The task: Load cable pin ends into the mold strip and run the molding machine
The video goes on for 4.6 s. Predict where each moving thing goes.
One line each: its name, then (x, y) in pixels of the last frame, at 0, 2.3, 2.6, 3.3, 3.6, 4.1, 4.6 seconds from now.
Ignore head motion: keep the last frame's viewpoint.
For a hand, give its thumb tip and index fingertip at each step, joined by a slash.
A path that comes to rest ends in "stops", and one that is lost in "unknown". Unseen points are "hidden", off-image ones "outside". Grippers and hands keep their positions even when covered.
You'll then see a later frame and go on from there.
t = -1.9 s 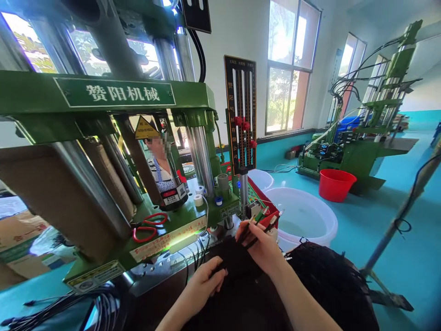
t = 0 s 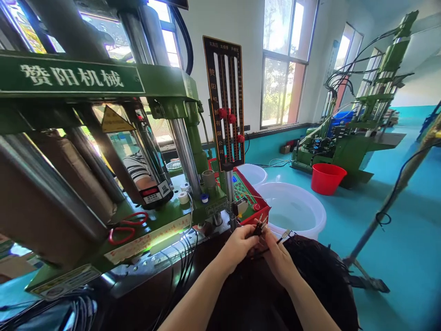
bunch of black cables with metal pin ends: (260, 234) (244, 251) (250, 262) (250, 267) (250, 260) (245, 258) (244, 238)
left hand: (264, 242)/(264, 242) outside unknown
right hand: (267, 232)/(257, 221) (248, 230)/(252, 237) (255, 242)/(257, 251) (259, 248)/(252, 247) (257, 244)/(254, 235) (246, 235)/(238, 229) unknown

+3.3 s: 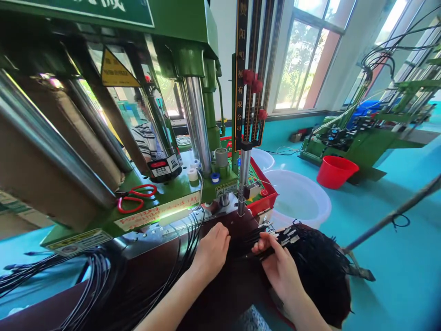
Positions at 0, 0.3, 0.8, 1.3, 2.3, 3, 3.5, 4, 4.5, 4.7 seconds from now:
bunch of black cables with metal pin ends: (260, 252) (261, 245) (259, 244) (258, 224) (260, 218) (240, 287) (247, 307) (213, 268) (211, 272) (227, 270)
dark metal mold strip: hidden hidden hidden hidden hidden hidden hidden hidden (228, 234) (238, 239)
left hand: (227, 238)/(229, 243) (238, 254)/(241, 259) (256, 255)/(259, 252) (261, 224)/(260, 231) (260, 223)/(256, 232) (246, 302)/(252, 302) (246, 270)/(259, 279) (214, 253)/(220, 256) (218, 257)/(218, 266) (237, 257)/(233, 265)
right hand: (271, 235)/(264, 233) (272, 232)/(268, 222) (262, 221)/(252, 214) unknown

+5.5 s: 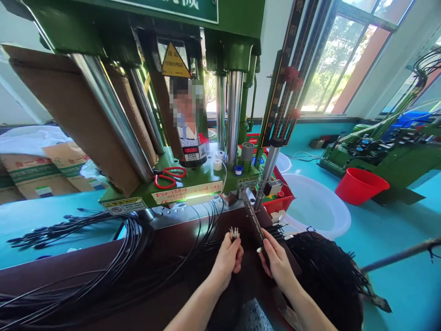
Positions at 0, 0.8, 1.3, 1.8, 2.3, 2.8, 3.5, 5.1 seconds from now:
bunch of black cables with metal pin ends: (235, 246) (238, 247) (241, 253) (241, 254) (239, 255) (235, 259) (237, 258) (243, 254)
dark metal mold strip: (256, 225) (250, 227) (249, 229) (244, 228) (244, 230) (240, 235) (244, 234) (253, 233)
left hand: (245, 234)/(240, 243) (244, 230)/(243, 239) (247, 232)/(245, 247) (242, 231)/(242, 243) (241, 231)/(237, 241) (237, 234)/(232, 242) (232, 229)/(228, 240) (231, 257)/(233, 240)
right hand: (264, 238)/(258, 229) (259, 241)/(253, 232) (259, 242)/(253, 233) (256, 244)/(249, 234) (257, 244)/(249, 235) (253, 247)/(246, 237) (257, 244)/(248, 236) (266, 247)/(261, 240)

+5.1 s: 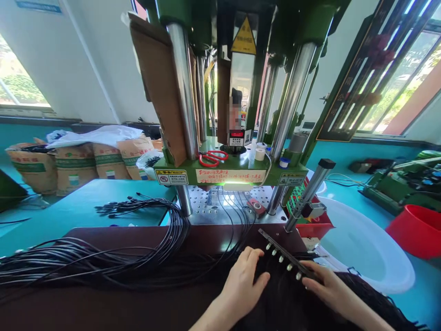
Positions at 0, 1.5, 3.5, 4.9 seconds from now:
bunch of black cables with metal pin ends: (274, 276) (239, 253) stops
dark metal mold strip: (287, 256) (219, 229) stops
bunch of black cables with molded ends: (239, 217) (231, 211) (244, 220) (140, 245)
left hand: (264, 274)/(266, 256) (220, 226)/(220, 229) (250, 217)/(255, 213) (156, 237)/(157, 246)
right hand: (302, 276)/(294, 266) (243, 207)/(236, 203) (254, 183)/(251, 191) unknown

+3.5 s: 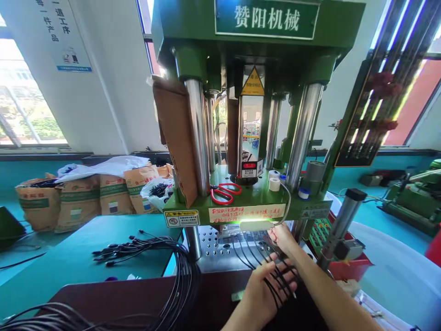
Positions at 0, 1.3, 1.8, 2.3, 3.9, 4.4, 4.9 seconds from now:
bunch of black cables with metal pin ends: (270, 327) (270, 327) (270, 327) (270, 327) (264, 253) stops
dark metal mold strip: (241, 295) (241, 295) (241, 295) (255, 312) hidden hidden hidden
dark metal mold strip: (248, 232) hidden (259, 268) (255, 270) stops
bunch of black cables with molded ends: (271, 273) outside hidden hidden hidden hidden hidden
left hand: (274, 263)/(278, 255) (165, 315)/outside unknown

